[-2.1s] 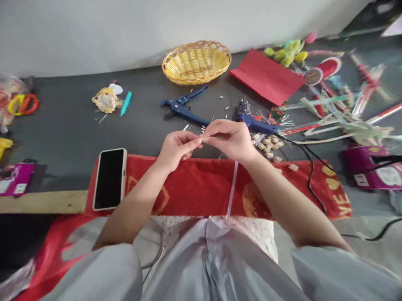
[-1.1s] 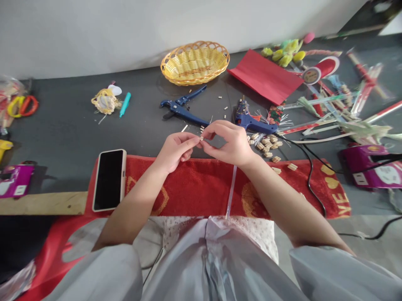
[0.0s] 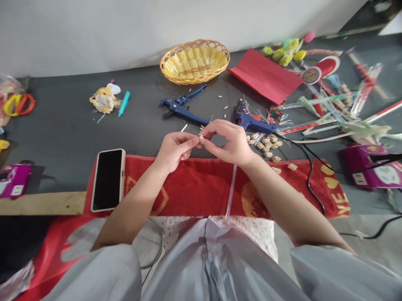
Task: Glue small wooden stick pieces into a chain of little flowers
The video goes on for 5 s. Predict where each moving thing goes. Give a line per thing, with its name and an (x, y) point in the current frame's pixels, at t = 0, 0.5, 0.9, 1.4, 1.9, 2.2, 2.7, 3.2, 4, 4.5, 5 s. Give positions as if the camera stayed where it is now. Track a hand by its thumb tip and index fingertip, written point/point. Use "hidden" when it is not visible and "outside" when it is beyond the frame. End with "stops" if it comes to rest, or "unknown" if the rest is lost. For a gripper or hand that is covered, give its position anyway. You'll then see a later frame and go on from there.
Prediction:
right hand: (201, 141)/(202, 141) (203, 141)/(199, 140) (203, 139)/(199, 140) (207, 136)/(200, 141) (210, 137)/(207, 142) (223, 119)/(222, 122) (214, 126)/(233, 136) (207, 139)/(201, 137) (202, 142)/(202, 139) (201, 144)/(201, 141) (201, 146)/(201, 144)

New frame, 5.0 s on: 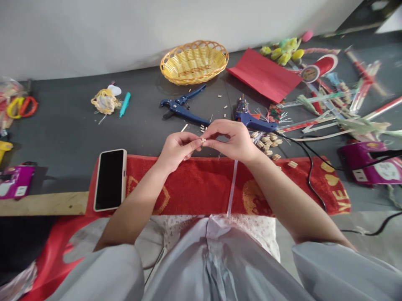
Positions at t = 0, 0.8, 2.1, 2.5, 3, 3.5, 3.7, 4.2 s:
blue hot glue gun: (245, 118) (245, 118) (244, 116) (248, 100) (261, 83) (252, 90) (248, 97) (219, 106)
small cluster of glued wooden stick pieces: (203, 140) (203, 140) (198, 134) (199, 135) (199, 135) (196, 133) (195, 130) (203, 138)
left hand: (207, 142)/(202, 144) (207, 143)/(202, 144) (201, 138)/(197, 138) (201, 138)/(197, 138) (200, 136)/(197, 139) (200, 134)/(195, 136) (200, 133)/(194, 134) (208, 141)/(202, 141)
right hand: (201, 145)/(202, 143) (204, 142)/(200, 144) (252, 124)/(252, 115) (250, 116)/(253, 103) (258, 105)/(262, 90) (242, 115)/(242, 111) (232, 123)/(234, 118) (206, 140)/(210, 121)

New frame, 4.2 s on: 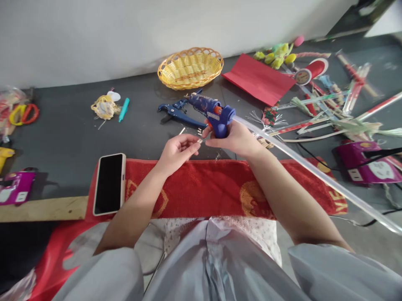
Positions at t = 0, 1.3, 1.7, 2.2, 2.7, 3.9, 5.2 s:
blue hot glue gun: (212, 111) (210, 119) (208, 121) (209, 123) (207, 125) (204, 129) (225, 108)
small cluster of glued wooden stick pieces: (200, 141) (201, 144) (202, 144) (202, 143) (202, 143) (199, 144) (163, 120)
left hand: (204, 144)/(199, 144) (205, 144)/(199, 146) (205, 144)/(200, 146) (205, 147)/(200, 146) (206, 147)/(199, 148) (203, 147)/(197, 150) (162, 118)/(165, 125)
right hand: (202, 144)/(206, 125) (200, 147)/(205, 134) (199, 151)/(205, 131) (198, 153)/(206, 131) (198, 153)/(207, 133) (198, 156)/(205, 133) (216, 126)/(207, 127)

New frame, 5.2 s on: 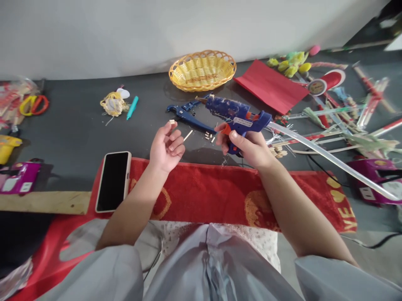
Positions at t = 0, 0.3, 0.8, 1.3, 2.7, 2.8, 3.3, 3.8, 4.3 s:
blue hot glue gun: (239, 115) (221, 119) (212, 120) (213, 121) (216, 120) stops
small cluster of glued wooden stick pieces: (172, 122) (174, 123) (181, 126) stops
left hand: (172, 120)/(174, 127) (174, 120)/(178, 126) (182, 124)/(180, 135) (185, 124)/(181, 133) (185, 124)/(181, 132) (185, 123)/(181, 132) (186, 126)/(179, 134) (183, 126)/(182, 131) (183, 125)/(183, 131)
right hand: (229, 133)/(217, 132) (223, 138)/(218, 146) (219, 141)/(219, 152) (219, 140)/(222, 153) stops

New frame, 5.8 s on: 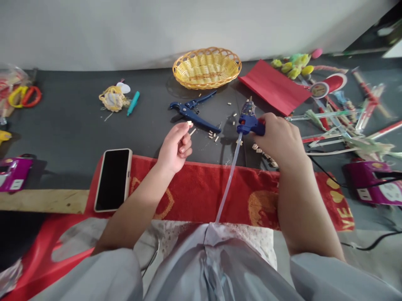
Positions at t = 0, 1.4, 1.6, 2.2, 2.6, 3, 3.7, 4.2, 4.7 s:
blue hot glue gun: (248, 120) (252, 129) stops
small cluster of glued wooden stick pieces: (190, 124) (194, 126) (196, 127) (204, 134) (207, 135) (207, 135) (208, 136) stops
left hand: (191, 122)/(189, 128) (195, 125)/(193, 130) (198, 127)/(195, 130) (207, 136)/(200, 137) (208, 137)/(202, 138) (207, 137)/(202, 139) (211, 138)/(205, 141) stops
right hand: (252, 134)/(257, 123) (210, 137)/(208, 139) (212, 132)/(208, 134) (216, 139)/(212, 142) (215, 140)/(212, 141) (215, 140)/(210, 137) (211, 138)/(208, 136) (210, 139)/(211, 141) (209, 139)/(212, 140)

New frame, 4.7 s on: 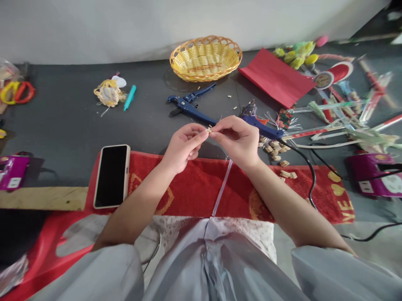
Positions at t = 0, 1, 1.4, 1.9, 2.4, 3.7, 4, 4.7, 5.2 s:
small cluster of glued wooden stick pieces: (209, 130) (209, 131) (209, 131) (208, 132) (208, 133) (213, 138) stops
right hand: (209, 133)/(211, 134) (208, 134)/(211, 135) (208, 135)/(211, 136) (208, 135)/(211, 136) (209, 135)/(211, 137) (208, 149)/(209, 139) (210, 143)/(207, 137) stops

